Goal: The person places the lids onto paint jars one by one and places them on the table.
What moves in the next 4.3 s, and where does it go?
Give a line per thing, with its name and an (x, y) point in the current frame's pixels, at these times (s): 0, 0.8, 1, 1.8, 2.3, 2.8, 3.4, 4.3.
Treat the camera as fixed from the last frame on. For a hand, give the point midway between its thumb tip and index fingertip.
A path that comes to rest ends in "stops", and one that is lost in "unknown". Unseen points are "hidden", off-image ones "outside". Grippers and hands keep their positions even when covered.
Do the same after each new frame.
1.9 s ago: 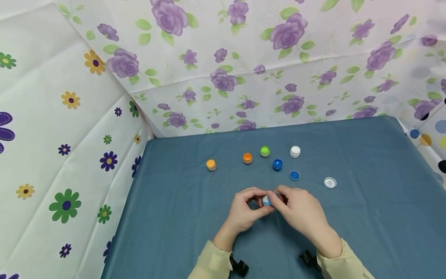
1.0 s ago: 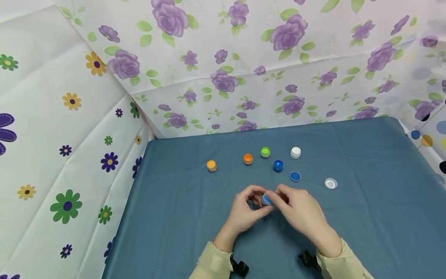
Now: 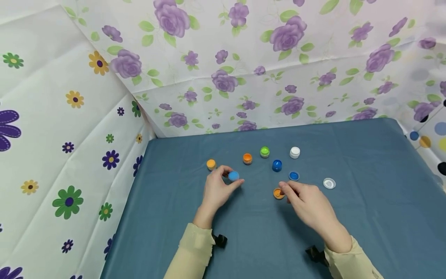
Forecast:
light blue paint jar: (233, 178) (221, 164) stops
light blue jar lid: (233, 175) (221, 161) stops
orange paint jar: (247, 159) (247, 159) (247, 159) (247, 159) (247, 159) (247, 159) (246, 164) (242, 194)
left hand: (236, 175) (222, 159) (221, 160) (240, 156) (241, 154) (246, 156) (247, 163) (243, 193)

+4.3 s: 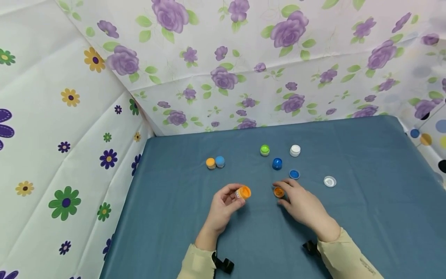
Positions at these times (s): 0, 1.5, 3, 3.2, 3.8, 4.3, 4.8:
orange paint jar: (242, 193) (243, 194) (244, 198) (245, 198) (246, 202) (246, 201) (244, 198)
orange jar lid: (279, 191) (267, 191) (251, 199) stops
right hand: (271, 192) (259, 188) (247, 197) (247, 197) (252, 201) (253, 195) (248, 197)

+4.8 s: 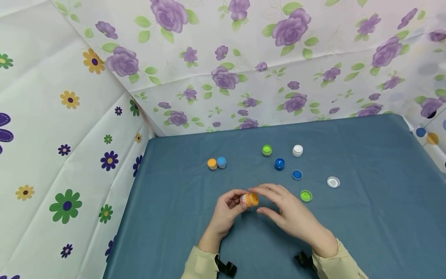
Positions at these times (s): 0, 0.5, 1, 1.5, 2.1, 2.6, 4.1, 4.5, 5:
left hand: (246, 197) (247, 198) (249, 201) (246, 198) (247, 201) (250, 203) (252, 206) (248, 203) (244, 201)

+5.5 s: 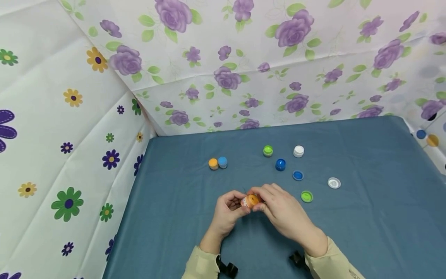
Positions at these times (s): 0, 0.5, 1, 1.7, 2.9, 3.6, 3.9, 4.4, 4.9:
orange paint jar: (246, 202) (247, 202) (242, 190) (232, 162) hidden (233, 163) stops
orange jar lid: (253, 200) (251, 199) (240, 186) (232, 159) hidden (232, 160) stops
green paint jar: (268, 151) (268, 151) (268, 151) (268, 151) (268, 151) (268, 152) (267, 152) (260, 166) (251, 191)
left hand: (245, 202) (248, 199) (243, 186) (231, 160) (249, 150) (264, 150) (263, 150) (259, 165) (250, 189)
right hand: (246, 200) (247, 197) (266, 190) (273, 194) (300, 184) (306, 188) (305, 188) (304, 189) (295, 193)

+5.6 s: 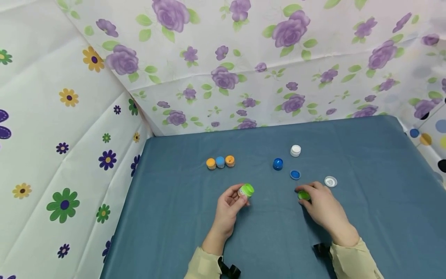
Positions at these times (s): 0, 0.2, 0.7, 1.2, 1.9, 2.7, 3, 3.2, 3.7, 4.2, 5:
green paint jar: (245, 191) (245, 191) (250, 196) (250, 199) (252, 201) stops
green jar lid: (304, 195) (302, 192) (273, 196) (264, 194) (259, 200) stops
left hand: (244, 190) (244, 190) (247, 194) (249, 196) (251, 199) stops
right hand: (292, 195) (290, 187) (268, 194) (257, 191) (254, 198) (258, 194) (254, 197) (254, 199) (256, 203) (262, 200) (257, 204)

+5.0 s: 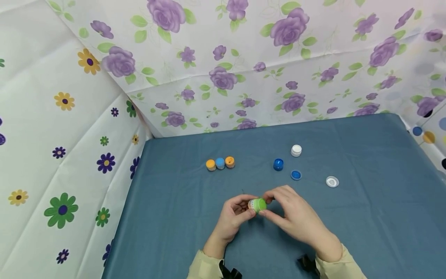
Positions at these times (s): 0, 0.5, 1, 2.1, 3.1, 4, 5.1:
green paint jar: (254, 205) (254, 205) (252, 205) (254, 205) (240, 172) (240, 163) hidden
green jar lid: (261, 205) (262, 204) (259, 204) (259, 203) (240, 168) (240, 160) hidden
left hand: (253, 202) (254, 202) (251, 201) (254, 202) (240, 168) (240, 160) (264, 162)
right hand: (257, 205) (260, 202) (255, 202) (255, 201) (279, 192) (277, 200) (279, 201)

